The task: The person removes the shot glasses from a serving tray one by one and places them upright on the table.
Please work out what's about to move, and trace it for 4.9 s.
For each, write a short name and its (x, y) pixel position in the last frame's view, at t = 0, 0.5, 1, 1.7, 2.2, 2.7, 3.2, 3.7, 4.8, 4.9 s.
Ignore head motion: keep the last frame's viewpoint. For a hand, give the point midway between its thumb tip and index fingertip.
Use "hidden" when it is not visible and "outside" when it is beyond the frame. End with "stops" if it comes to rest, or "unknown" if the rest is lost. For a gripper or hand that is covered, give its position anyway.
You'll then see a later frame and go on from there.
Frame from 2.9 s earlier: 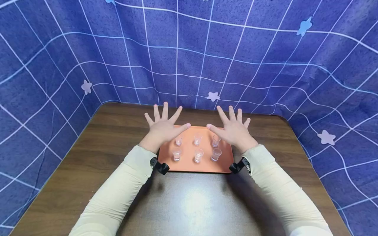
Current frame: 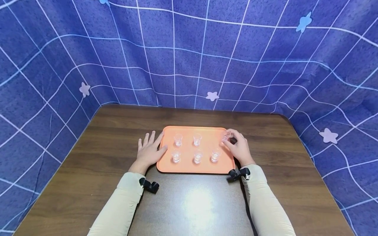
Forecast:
clear shot glass: (226, 137) (237, 136) (246, 136) (262, 137) stops
right hand: (220, 136) (232, 134) (241, 135) (257, 135) (256, 130) (244, 132) (228, 139) (218, 146) (211, 154) (211, 155)

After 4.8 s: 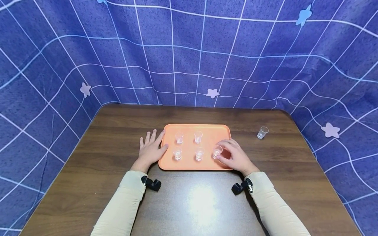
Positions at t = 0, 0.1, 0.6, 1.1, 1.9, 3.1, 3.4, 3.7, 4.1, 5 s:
clear shot glass: (217, 153) (217, 153) (217, 153) (218, 152) (224, 146) (229, 142) (230, 142) (230, 141) (231, 140) (234, 138)
right hand: (212, 152) (212, 152) (213, 153) (213, 153) (219, 146) (225, 142) (226, 141) (226, 141) (227, 140) (231, 139)

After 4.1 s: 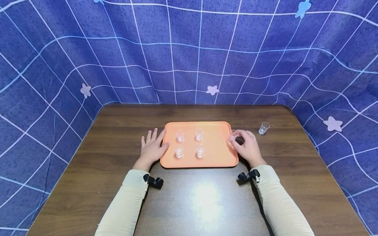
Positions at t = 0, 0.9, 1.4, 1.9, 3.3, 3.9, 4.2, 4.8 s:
clear shot glass: (232, 137) (235, 135) (237, 134) (239, 134) (247, 127) stops
right hand: (228, 137) (231, 136) (234, 135) (236, 135) (243, 127) (234, 122) (216, 123) (197, 129)

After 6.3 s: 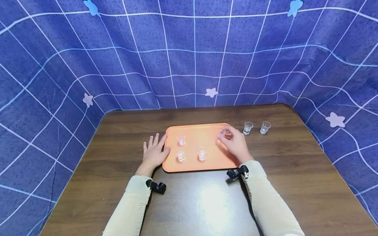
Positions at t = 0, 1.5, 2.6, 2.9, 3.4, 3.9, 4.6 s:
clear shot glass: (222, 133) (255, 139) (268, 139) stops
right hand: (216, 133) (251, 138) (264, 136) (264, 135) (260, 132) (253, 133) (246, 134)

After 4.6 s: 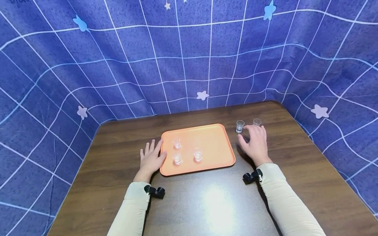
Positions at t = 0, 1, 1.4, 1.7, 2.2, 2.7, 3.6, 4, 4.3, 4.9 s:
clear shot glass: (198, 155) (198, 155) (198, 155) (198, 155) (198, 155) (198, 155) (200, 153) (207, 146) (220, 140) (234, 134)
right hand: (237, 132) (201, 136) (191, 138) (186, 138) (189, 150) (190, 155) (191, 153) (198, 146) (211, 139) (226, 132)

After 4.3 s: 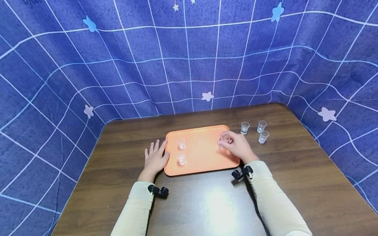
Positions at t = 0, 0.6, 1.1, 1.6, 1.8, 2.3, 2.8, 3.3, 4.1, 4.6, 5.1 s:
clear shot glass: (224, 141) (239, 136) (246, 136) stops
right hand: (216, 140) (231, 134) (236, 135) (239, 134) (239, 134) (239, 131) (227, 127) (201, 131) (183, 138) (178, 140) (175, 144)

